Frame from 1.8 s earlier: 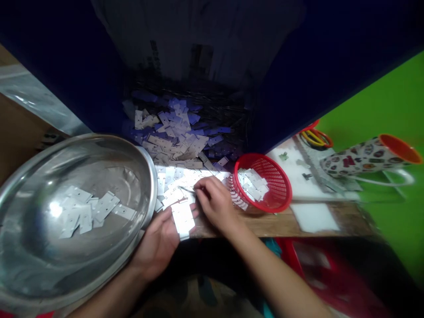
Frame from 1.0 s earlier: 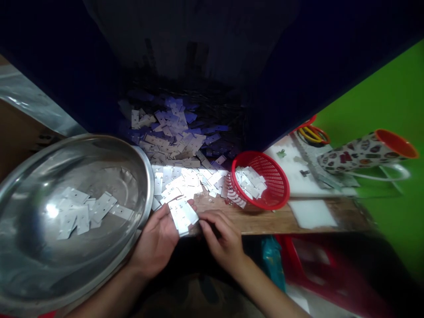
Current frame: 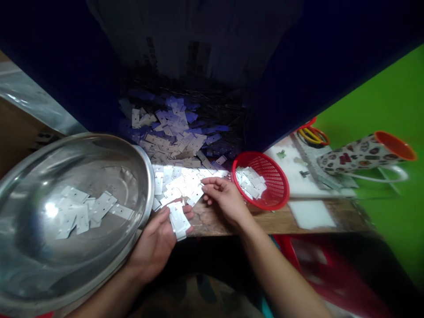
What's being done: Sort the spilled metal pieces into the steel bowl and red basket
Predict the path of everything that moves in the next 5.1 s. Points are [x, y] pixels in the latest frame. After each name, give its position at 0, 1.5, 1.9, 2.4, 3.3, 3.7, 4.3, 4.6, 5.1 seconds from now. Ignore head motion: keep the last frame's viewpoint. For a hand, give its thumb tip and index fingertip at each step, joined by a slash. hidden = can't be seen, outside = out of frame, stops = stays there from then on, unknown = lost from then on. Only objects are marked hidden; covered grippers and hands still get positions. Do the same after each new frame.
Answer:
flat metal plate: hidden [186, 182] [174, 176] [135, 212] [130, 200] stops
flat metal plate: hidden hidden hidden hidden [200, 200] [191, 214] [188, 214] [189, 214] [166, 205]
left hand: [173, 206]/[183, 198] [174, 208]/[188, 201] [175, 211]/[187, 209] [176, 210]/[184, 203] [175, 204]/[189, 197] [173, 201]/[189, 194] [171, 203]/[186, 194] [171, 203]/[184, 194] [179, 211]/[186, 212]
right hand: [202, 187]/[202, 182] [197, 185]/[194, 185] [186, 188]/[175, 185] [157, 214]/[149, 216] [205, 204]/[205, 198] [202, 235]/[197, 229] [201, 217]/[203, 226] [199, 216]/[202, 229] [179, 215]/[179, 225]

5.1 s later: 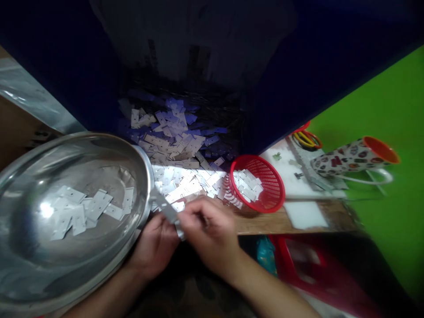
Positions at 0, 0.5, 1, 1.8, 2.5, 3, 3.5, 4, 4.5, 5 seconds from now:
stack of flat metal plates: [178, 215] [181, 236] [181, 234] [183, 220] [183, 221] [207, 213] [249, 183] [242, 181] stops
flat metal plate: [164, 206] [94, 203] stops
flat metal plate: hidden hidden [176, 189] [196, 206] hidden hidden hidden hidden hidden hidden
flat metal plate: hidden hidden hidden hidden hidden hidden [181, 208] [177, 207] [177, 229] [180, 224]
left hand: [178, 211]/[185, 212] [181, 220]/[191, 218] [183, 219]/[190, 214] [178, 205]/[187, 195] [176, 205]/[191, 198] [190, 198]/[205, 193] [201, 231]/[206, 235] [199, 239]/[204, 241] [168, 210]/[180, 201] [170, 214]/[182, 201]
right hand: [179, 214]/[179, 224] [182, 194]/[175, 189] [188, 191]/[186, 190] [204, 206]/[199, 212] [195, 216]/[192, 208] [209, 212]/[212, 216] [242, 185]/[242, 182] [188, 209]/[189, 209] [184, 200]/[180, 196] [192, 201]/[195, 202]

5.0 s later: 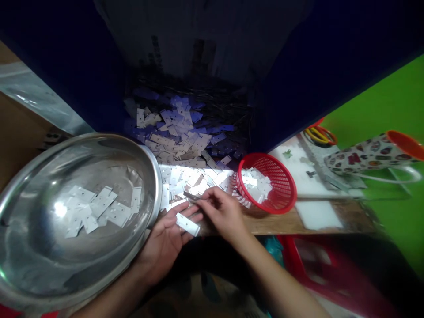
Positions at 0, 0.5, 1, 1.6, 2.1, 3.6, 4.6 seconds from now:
flat metal plate: [187, 224] [198, 213] [193, 209] [198, 210] hidden hidden hidden
flat metal plate: [193, 196] [203, 199] [198, 195] [201, 196] [198, 211] [135, 224] [135, 224]
left hand: [178, 213]/[189, 200] [186, 200]/[196, 185] [177, 200]/[190, 186] [179, 201]/[190, 187] [187, 191]/[209, 192] [200, 218]/[212, 221] [184, 198]/[197, 191]
right hand: [199, 201]/[202, 201] [214, 202]/[213, 198] [206, 209]/[212, 198] [207, 213]/[211, 207] [120, 300]/[116, 298] [172, 188]/[166, 186] [204, 222]/[202, 218]

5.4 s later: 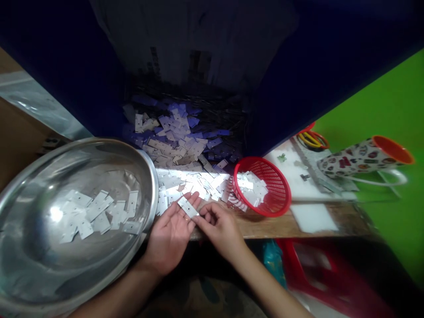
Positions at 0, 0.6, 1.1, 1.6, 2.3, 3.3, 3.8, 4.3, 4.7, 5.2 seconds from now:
flat metal plate: [188, 208] [141, 216] [128, 217] hidden hidden hidden hidden hidden hidden hidden
flat metal plate: hidden hidden hidden [199, 193] [183, 214] [183, 211] [186, 233] [186, 230] [179, 220] [182, 221]
flat metal plate: hidden hidden hidden hidden hidden hidden hidden [175, 200] [186, 210] [190, 215]
right hand: [195, 217]/[201, 218] [162, 217]/[162, 220] [200, 197]/[198, 196] [209, 194]/[206, 202] [203, 198]/[195, 191] [210, 216]/[207, 213] [200, 201]/[196, 196] [185, 201]/[185, 199] [200, 223]/[194, 220] [200, 232]/[198, 225]

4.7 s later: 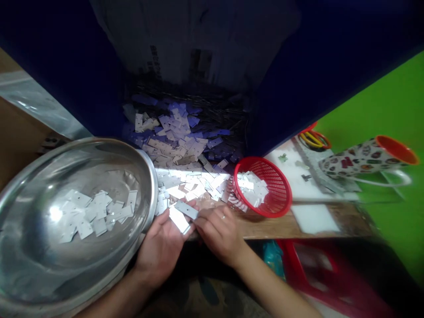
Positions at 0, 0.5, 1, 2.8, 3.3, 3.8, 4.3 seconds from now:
flat metal plate: hidden hidden hidden hidden [197, 182] [201, 209] [201, 210]
right hand: [200, 224]/[194, 221] [200, 232]/[198, 226] [189, 180]/[188, 178] [183, 187]/[176, 183] [206, 187]/[202, 185] [214, 220]/[206, 213] [214, 224]/[205, 221]

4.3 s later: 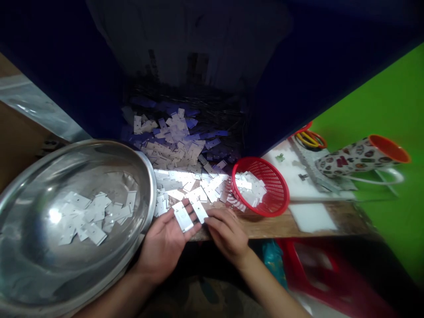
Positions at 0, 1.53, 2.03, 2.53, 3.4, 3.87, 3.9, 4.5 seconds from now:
flat metal plate: [199, 210] [188, 214] hidden hidden hidden hidden hidden hidden
flat metal plate: hidden hidden hidden hidden [190, 208] [125, 221] [125, 221] hidden
left hand: [176, 207]/[185, 195] [173, 212]/[186, 197] [189, 220]/[186, 199] [192, 217]/[190, 202] [187, 215]/[187, 198] [190, 217]/[192, 203] [190, 217]/[192, 203] [179, 209]/[190, 201]
right hand: [212, 224]/[204, 221] [204, 245]/[201, 240] unknown

